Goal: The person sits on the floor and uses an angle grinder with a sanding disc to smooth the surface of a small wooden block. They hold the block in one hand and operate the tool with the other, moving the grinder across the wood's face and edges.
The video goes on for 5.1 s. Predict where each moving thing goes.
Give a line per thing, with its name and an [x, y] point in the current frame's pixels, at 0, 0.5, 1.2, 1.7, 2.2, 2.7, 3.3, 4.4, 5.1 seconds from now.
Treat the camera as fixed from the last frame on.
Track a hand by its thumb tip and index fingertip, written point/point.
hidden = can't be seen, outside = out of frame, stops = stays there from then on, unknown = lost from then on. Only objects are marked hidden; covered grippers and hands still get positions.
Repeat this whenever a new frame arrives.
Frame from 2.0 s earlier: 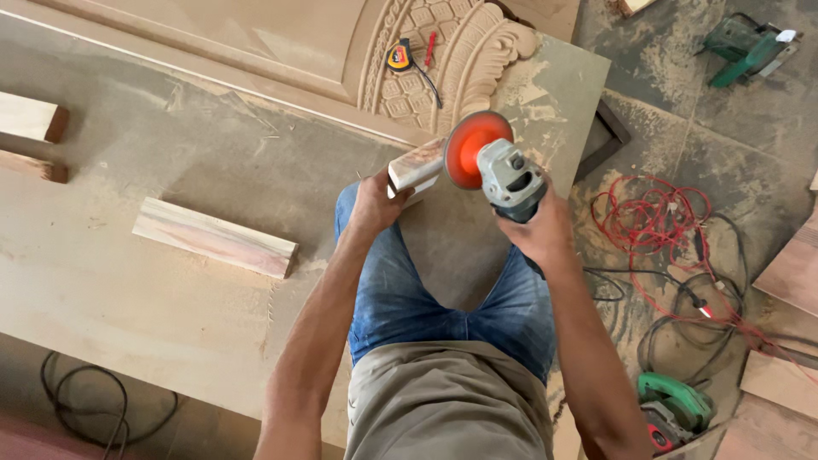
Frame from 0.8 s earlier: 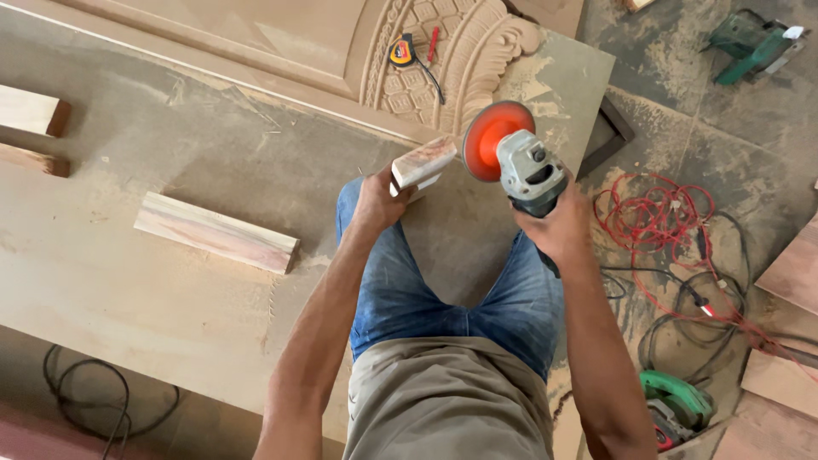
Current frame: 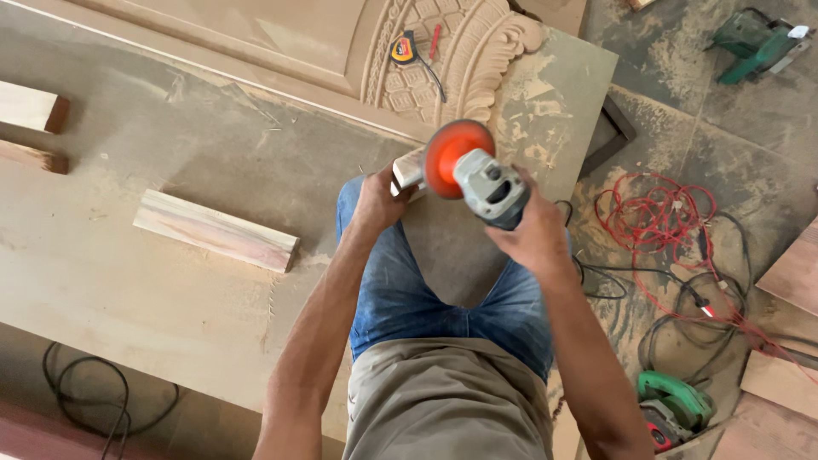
angle grinder with orange sanding disc: [489, 189] [506, 185] [510, 187] [529, 176] [530, 174] [513, 181] [476, 193] [486, 195] [526, 173]
right hand: [488, 227]/[519, 163] [499, 220]/[530, 164] [502, 219]/[531, 167] [513, 210]/[544, 164] [510, 208]/[544, 165] [498, 214]/[530, 164] [476, 225]/[500, 161] [480, 227]/[515, 162] [509, 209]/[543, 158]

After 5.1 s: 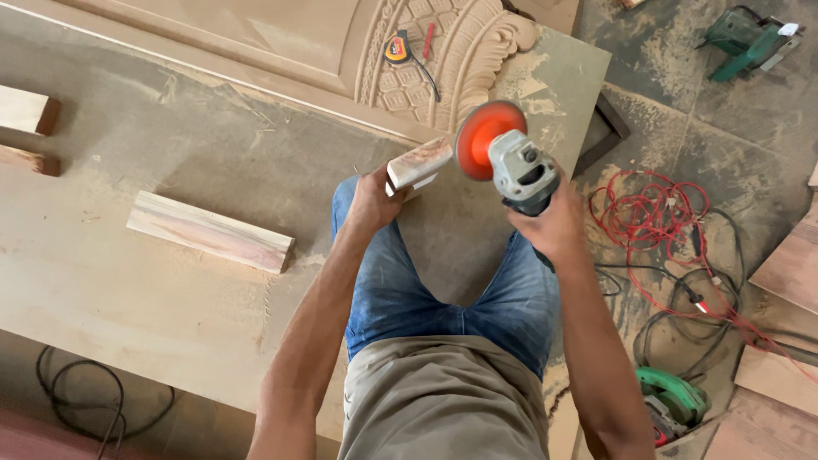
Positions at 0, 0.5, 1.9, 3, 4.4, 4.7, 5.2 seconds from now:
angle grinder with orange sanding disc: [523, 172] [519, 177] [578, 202] [548, 191] [501, 201] [483, 212] [504, 201]
small pale wooden block: [418, 167] [417, 169] [424, 189] [410, 179] [402, 175] stops
left hand: [408, 189]/[404, 165] [408, 190]/[404, 165] [447, 153]/[448, 132] [377, 149]/[393, 143] [364, 149]/[386, 144] stops
right hand: [506, 209]/[539, 158] [503, 211]/[535, 159] [591, 197]/[567, 187] [560, 182]/[533, 176] [491, 231]/[508, 200] [481, 242]/[497, 206] [493, 231]/[511, 199]

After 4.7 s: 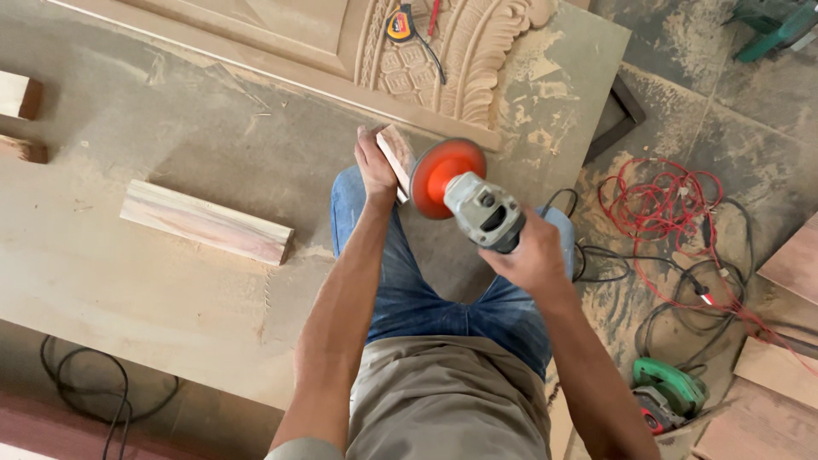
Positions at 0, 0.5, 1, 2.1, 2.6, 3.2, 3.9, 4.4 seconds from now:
angle grinder with orange sanding disc: [484, 212] [508, 201] [494, 206] [539, 187] [591, 190] [581, 201] [529, 201] [478, 211]
small pale wooden block: [396, 160] [401, 161] [397, 161] [399, 160] [412, 173] [391, 149] stops
left hand: [363, 132]/[387, 125] [360, 129]/[388, 125] [363, 131]/[384, 127] [354, 122]/[381, 119] [431, 187]/[414, 147] [401, 85]/[408, 106] [348, 132]/[375, 130] [350, 131]/[381, 128]
right hand: [481, 245]/[500, 206] [495, 233]/[516, 200] [488, 238]/[507, 202] [515, 211]/[535, 185] [562, 195]/[585, 175] [553, 213]/[571, 193] [502, 230]/[517, 201] [467, 242]/[486, 208]

